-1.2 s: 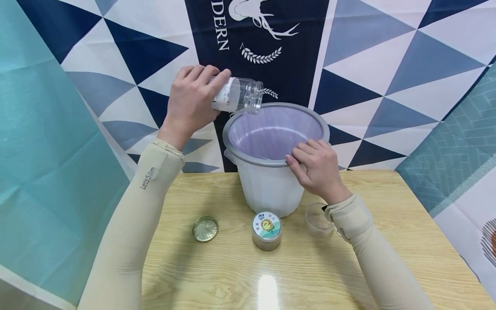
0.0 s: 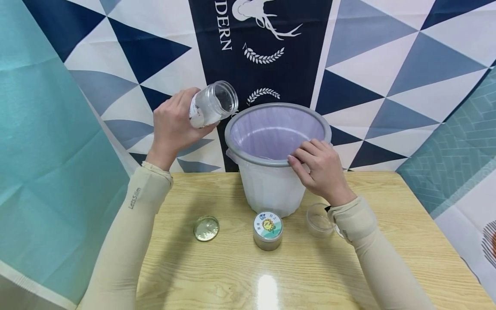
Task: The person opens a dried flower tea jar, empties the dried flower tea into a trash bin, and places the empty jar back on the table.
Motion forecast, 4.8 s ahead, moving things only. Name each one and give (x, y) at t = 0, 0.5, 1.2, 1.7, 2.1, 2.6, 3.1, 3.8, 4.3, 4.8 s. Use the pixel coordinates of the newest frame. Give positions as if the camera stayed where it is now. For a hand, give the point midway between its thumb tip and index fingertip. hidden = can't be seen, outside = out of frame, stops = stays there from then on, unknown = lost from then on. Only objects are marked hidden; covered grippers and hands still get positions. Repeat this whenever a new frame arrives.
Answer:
tall clear jar with label: (211, 106) (202, 117) (195, 142) (193, 151) (195, 157) (199, 168) (204, 179) (207, 185) stops
left hand: (216, 106) (213, 121) (210, 145) (208, 155) (209, 157) (213, 166) (217, 176) (222, 182) (220, 183) (206, 179)
right hand: (299, 158) (288, 156) (216, 165) (208, 170) (208, 173) (210, 180) (214, 188) (217, 192) (218, 194) (219, 196)

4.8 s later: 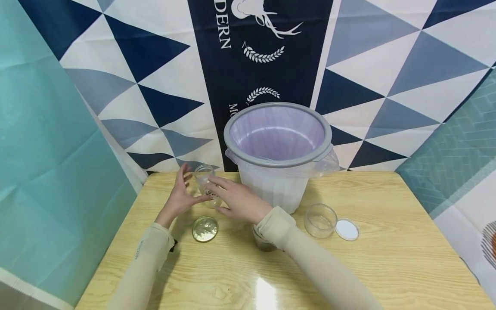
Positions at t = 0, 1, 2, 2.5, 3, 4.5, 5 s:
short wide clear tea jar: (263, 243) (263, 243) (260, 230) (255, 223) (256, 223) (258, 229) (258, 228)
printed jar lid with white underside: (263, 228) (263, 228) (264, 221) (262, 219) (266, 218) (269, 226) (270, 225)
left hand: (205, 179) (262, 227) (275, 228) (269, 224) (272, 224) (274, 232) (274, 232)
right hand: (218, 197) (260, 209) (268, 208) (270, 202) (265, 207) (272, 226) (272, 222)

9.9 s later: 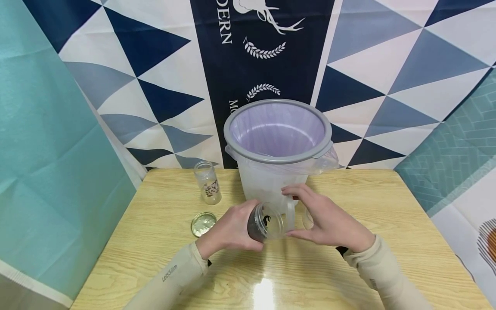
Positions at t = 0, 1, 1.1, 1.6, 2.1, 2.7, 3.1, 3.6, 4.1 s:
short wide clear tea jar: (263, 223) (263, 222) (263, 222) (265, 223) (264, 223) (264, 223) (264, 223) (264, 222) (259, 213)
printed jar lid with white underside: (291, 215) (322, 203) (326, 200) (343, 182) (344, 181) (337, 193) (334, 195) stops
left hand: (272, 228) (270, 227) (270, 227) (272, 228) (272, 228) (271, 228) (271, 228) (271, 228) (266, 217)
right hand: (293, 214) (322, 200) (325, 198) (343, 180) (345, 178) (338, 189) (338, 194) (339, 183) (346, 130)

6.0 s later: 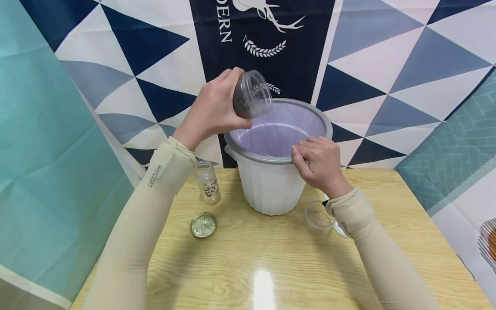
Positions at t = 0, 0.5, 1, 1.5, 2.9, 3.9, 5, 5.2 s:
short wide clear tea jar: (250, 96) (251, 95) (250, 93) (253, 95) (256, 96) (258, 97) stops
left hand: (258, 100) (261, 97) (259, 94) (260, 95) (262, 89) (265, 80) (272, 81) (273, 84)

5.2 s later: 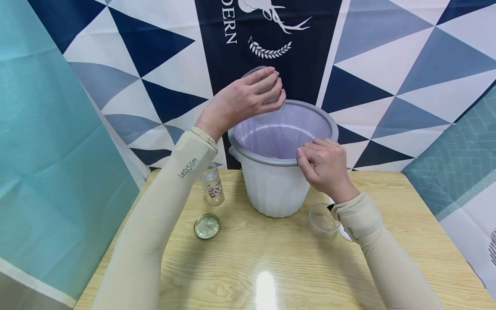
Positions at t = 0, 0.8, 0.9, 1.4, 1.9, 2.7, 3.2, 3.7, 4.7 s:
short wide clear tea jar: (264, 95) (263, 98) (262, 98) (266, 101) (267, 102) (246, 126) (229, 171) (228, 194) (238, 221)
left hand: (279, 85) (281, 94) (281, 94) (282, 92) (275, 101) (257, 127) (241, 169) (237, 192) (246, 216)
right hand: (313, 158) (312, 158) (312, 158) (313, 158) (312, 158) (287, 142) (262, 185) (256, 206) (260, 226)

